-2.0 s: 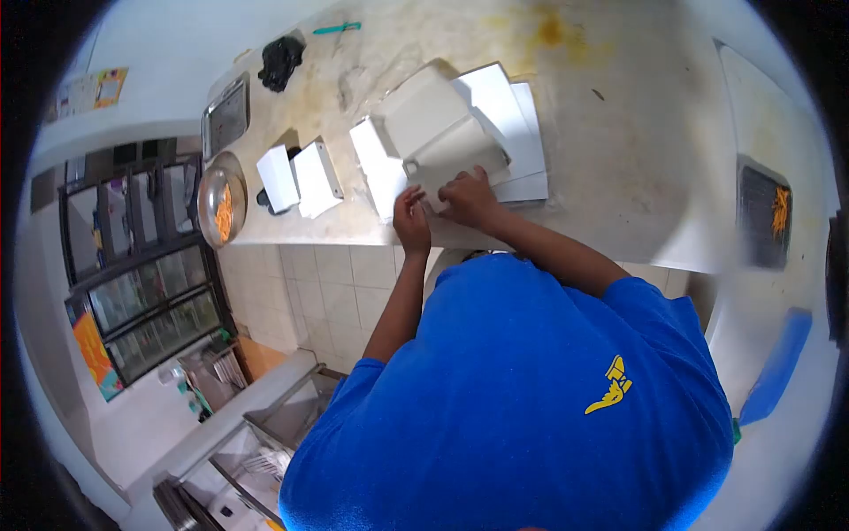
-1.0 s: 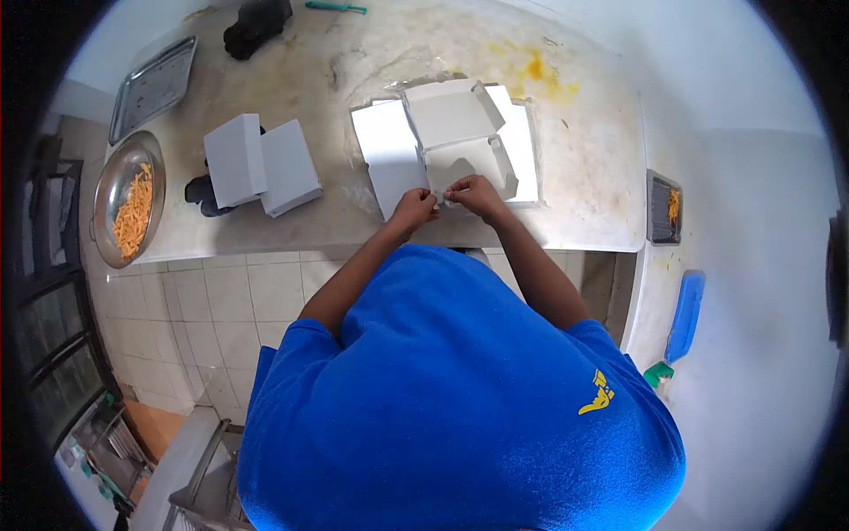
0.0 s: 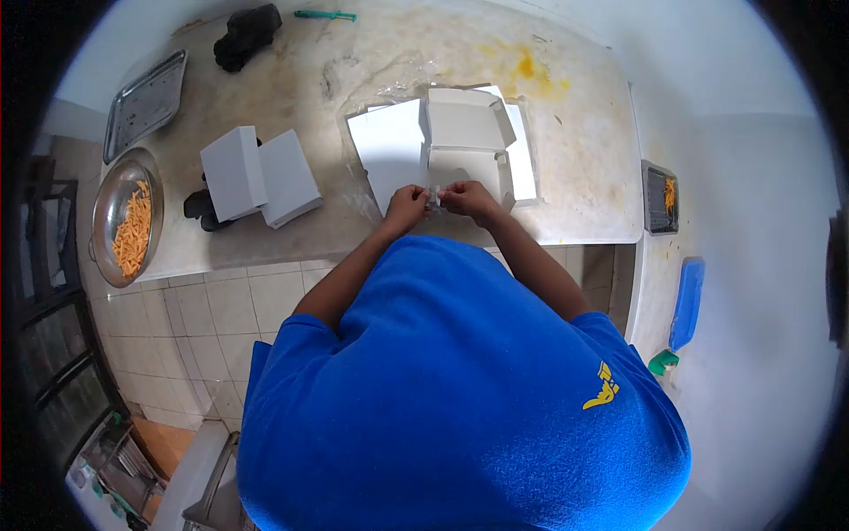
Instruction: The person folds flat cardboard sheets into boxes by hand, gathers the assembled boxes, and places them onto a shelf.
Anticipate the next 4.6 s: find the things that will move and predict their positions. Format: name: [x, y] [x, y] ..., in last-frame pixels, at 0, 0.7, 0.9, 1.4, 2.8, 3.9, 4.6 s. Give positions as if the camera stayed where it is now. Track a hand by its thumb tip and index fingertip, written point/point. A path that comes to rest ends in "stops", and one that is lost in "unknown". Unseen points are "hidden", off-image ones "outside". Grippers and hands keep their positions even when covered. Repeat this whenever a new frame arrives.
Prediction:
white cardboard clamshell box: [467, 154] [474, 172] [474, 173] [466, 176] [513, 150] [524, 151] [524, 153]
left hand: [428, 192]/[427, 196] [425, 197]/[415, 193] [423, 196]/[411, 194] [414, 192]/[406, 191] [514, 198]/[502, 198] [517, 210]/[514, 201] [502, 209]/[505, 203]
right hand: [439, 193]/[441, 196] [429, 196]/[423, 197] [421, 198]/[418, 201] [457, 190]/[450, 185] [524, 207]/[519, 196] [517, 207]/[508, 202] [525, 208]/[515, 203]

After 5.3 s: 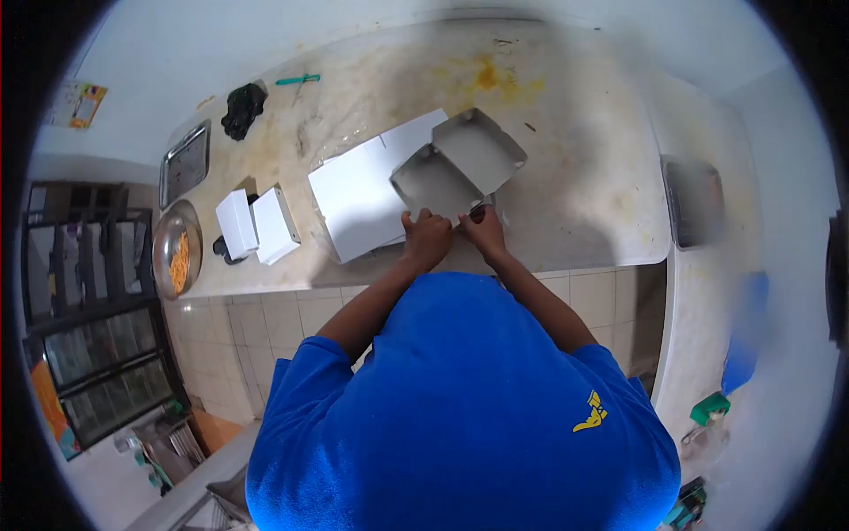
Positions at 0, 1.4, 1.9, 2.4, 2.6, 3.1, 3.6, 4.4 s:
white cardboard clamshell box: [458, 167] [435, 192] [432, 202] [435, 213] [428, 201] [427, 224] [446, 231] [456, 228]
left hand: [444, 226]/[441, 221] [385, 187]/[398, 167] [384, 201]/[401, 176] [383, 227]/[392, 227] [385, 219]/[398, 213] [395, 191]/[399, 181] [420, 198]/[422, 188] [434, 200]/[431, 180]
right hand: [462, 216]/[470, 213] [488, 186]/[474, 170] [476, 227]/[461, 195] [425, 249]/[414, 187] [414, 231]/[411, 171] [432, 190]/[424, 196] [455, 197]/[434, 209] [464, 194]/[446, 199]

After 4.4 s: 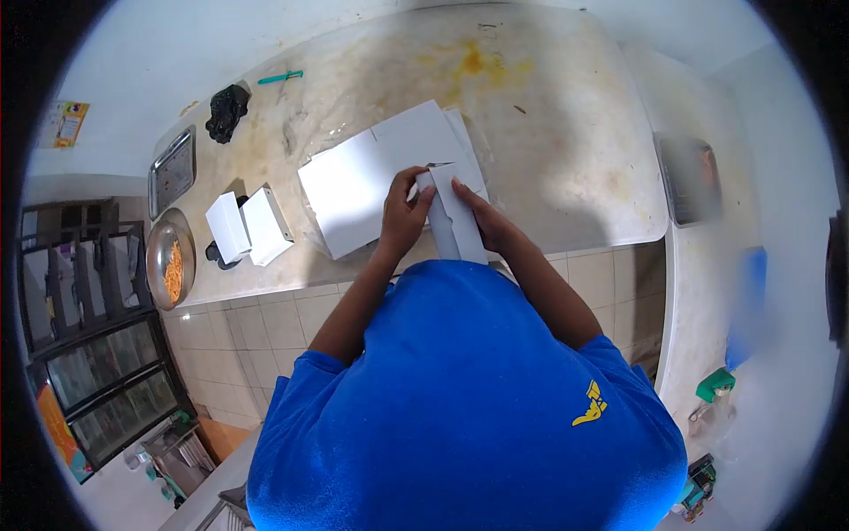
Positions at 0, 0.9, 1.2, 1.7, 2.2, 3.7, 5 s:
white cardboard clamshell box: [451, 215] [360, 249] [306, 261] [254, 232] [240, 228] [186, 374] [135, 384]
closed white cardboard box: [228, 227] [228, 227] [228, 227] [237, 223] [228, 203] [180, 362] [142, 397]
left hand: [426, 187]/[422, 167] [378, 263]/[357, 243] [259, 276]/[265, 269] [222, 225]/[212, 224] [218, 221]/[231, 217] [176, 376]/[175, 364] [142, 396]/[151, 390]
right hand: [456, 179]/[438, 186] [367, 221]/[381, 205] [318, 250]/[323, 241] [258, 214]/[263, 219] [243, 214]/[266, 212] [180, 366]/[194, 350] [126, 382]/[131, 377]

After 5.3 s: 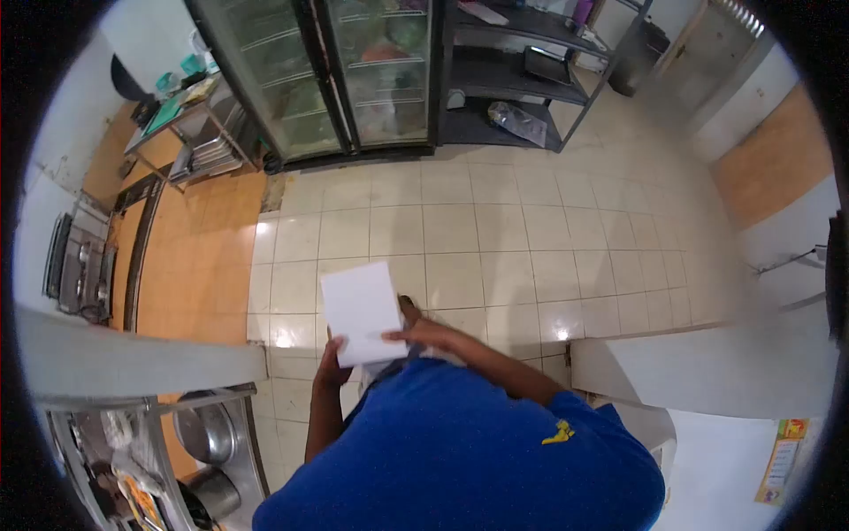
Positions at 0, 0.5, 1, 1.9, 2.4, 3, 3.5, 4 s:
white cardboard clamshell box: [363, 312] [477, 131] [531, 20] [534, 27] [531, 23] [501, 4] stops
closed white cardboard box: [377, 307] [452, 158] [527, 47] hidden hidden hidden hidden hidden
closed white cardboard box: hidden [455, 175] [528, 55] hidden hidden hidden hidden hidden
left hand: [339, 338]/[351, 321] [414, 129]/[420, 139] [395, 199]/[395, 208] [429, 201]/[425, 208] [405, 194]/[401, 200] [306, 189]/[309, 193] [280, 187]/[287, 200] [227, 277]/[229, 281]
right hand: [384, 338]/[387, 293] [490, 156]/[481, 156] [540, 40]/[537, 42] [537, 20]/[538, 11] [530, 17]/[532, 7] [448, 155]/[454, 155] [372, 154]/[374, 156] [333, 199]/[335, 203]

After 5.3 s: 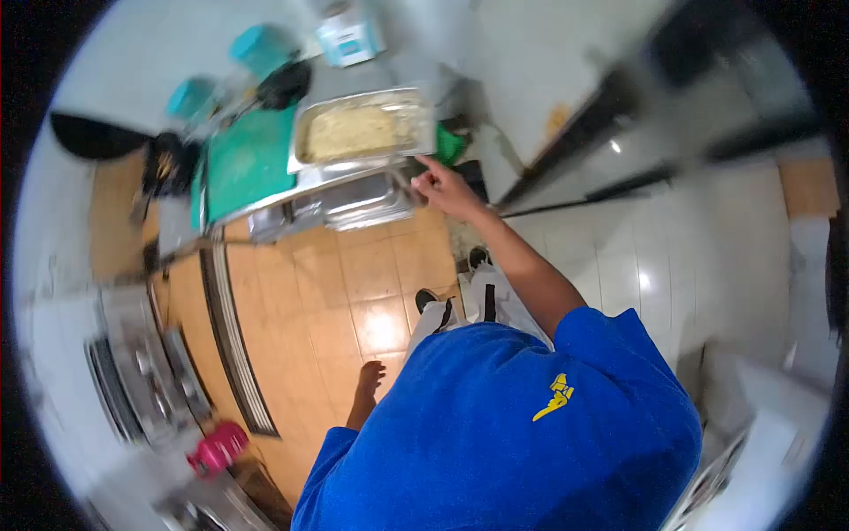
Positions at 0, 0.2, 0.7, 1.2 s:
left hand: [381, 363]/[381, 360] [349, 318]/[351, 319] [482, 357]/[480, 357] [517, 392]/[517, 389]
right hand: [415, 185]/[418, 160] [508, 262]/[508, 255] [579, 388]/[576, 383] [624, 407]/[622, 405]

